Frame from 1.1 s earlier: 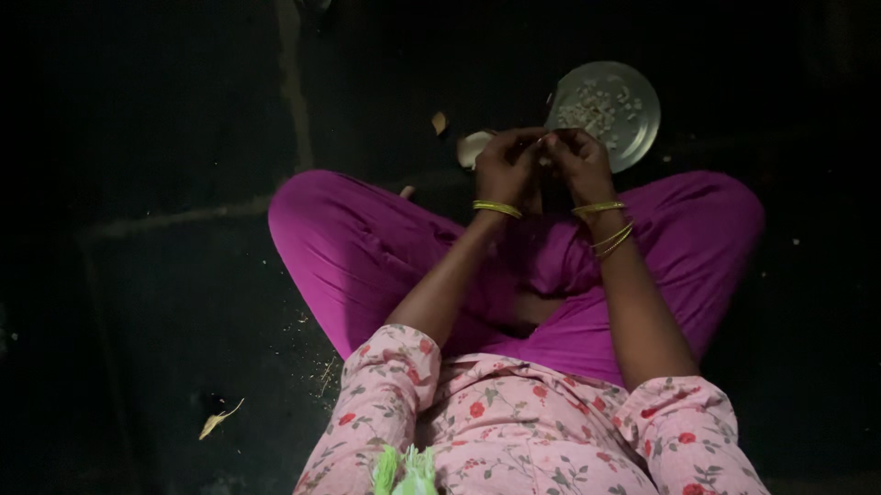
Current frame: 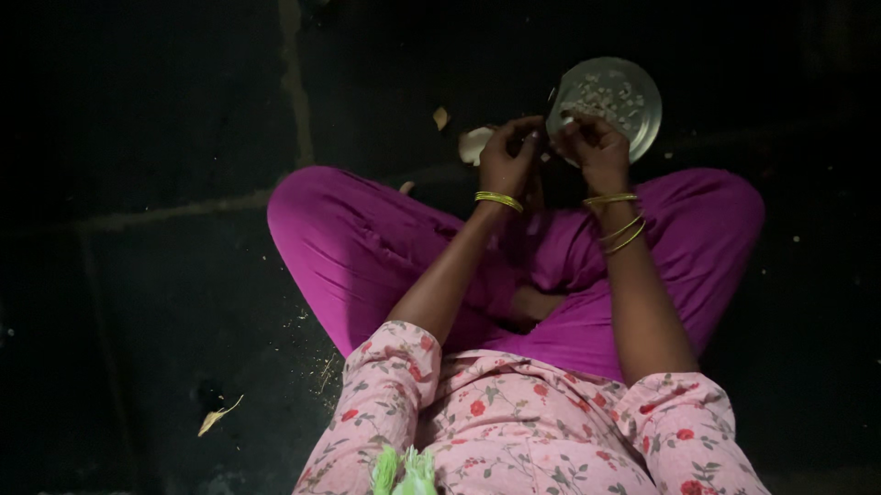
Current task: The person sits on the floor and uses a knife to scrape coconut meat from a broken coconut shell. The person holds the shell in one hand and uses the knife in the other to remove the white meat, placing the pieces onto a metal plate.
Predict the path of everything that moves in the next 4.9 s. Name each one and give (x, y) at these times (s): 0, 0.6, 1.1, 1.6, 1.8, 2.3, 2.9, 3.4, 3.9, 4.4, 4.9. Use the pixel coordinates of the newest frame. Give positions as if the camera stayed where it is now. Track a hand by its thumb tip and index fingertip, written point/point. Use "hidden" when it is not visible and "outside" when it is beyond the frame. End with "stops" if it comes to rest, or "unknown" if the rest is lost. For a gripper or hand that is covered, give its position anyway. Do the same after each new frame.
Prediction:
small white coconut piece: (567, 121) (551, 124) (550, 124) (548, 129) (570, 119) (548, 124) (557, 132) hidden hidden hidden hidden
small white coconut piece: hidden hidden hidden hidden hidden hidden hidden (611, 128) (602, 110) (555, 132) (552, 131)
right hand: (565, 128)/(565, 114) (558, 123)/(560, 116) (559, 123)/(561, 116) (561, 127)/(563, 117) (583, 117)/(578, 110) (559, 127)/(553, 124) (561, 128)/(558, 129) (614, 118)/(626, 102) (591, 116)/(601, 101) (562, 139)/(562, 124) (559, 133)/(563, 125)

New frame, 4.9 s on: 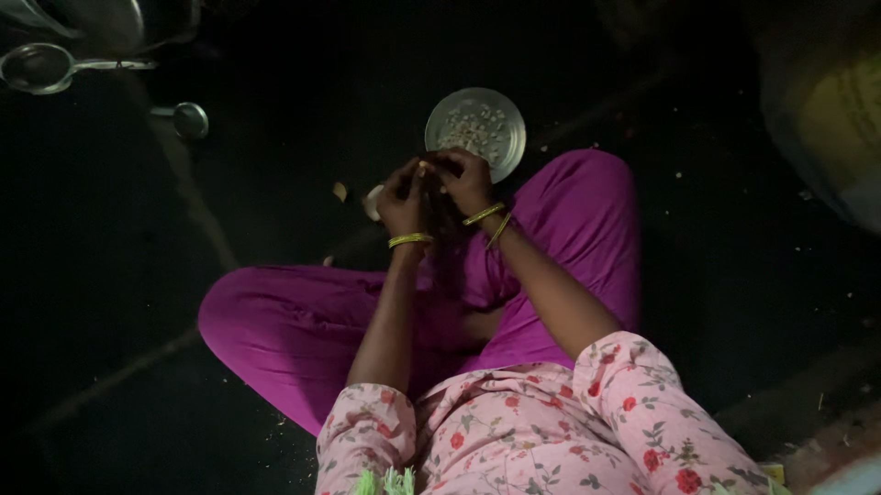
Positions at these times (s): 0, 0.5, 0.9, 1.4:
right hand: (429, 164)/(430, 157) (429, 167)/(432, 162) (428, 168)/(431, 162) (454, 149)/(442, 159)

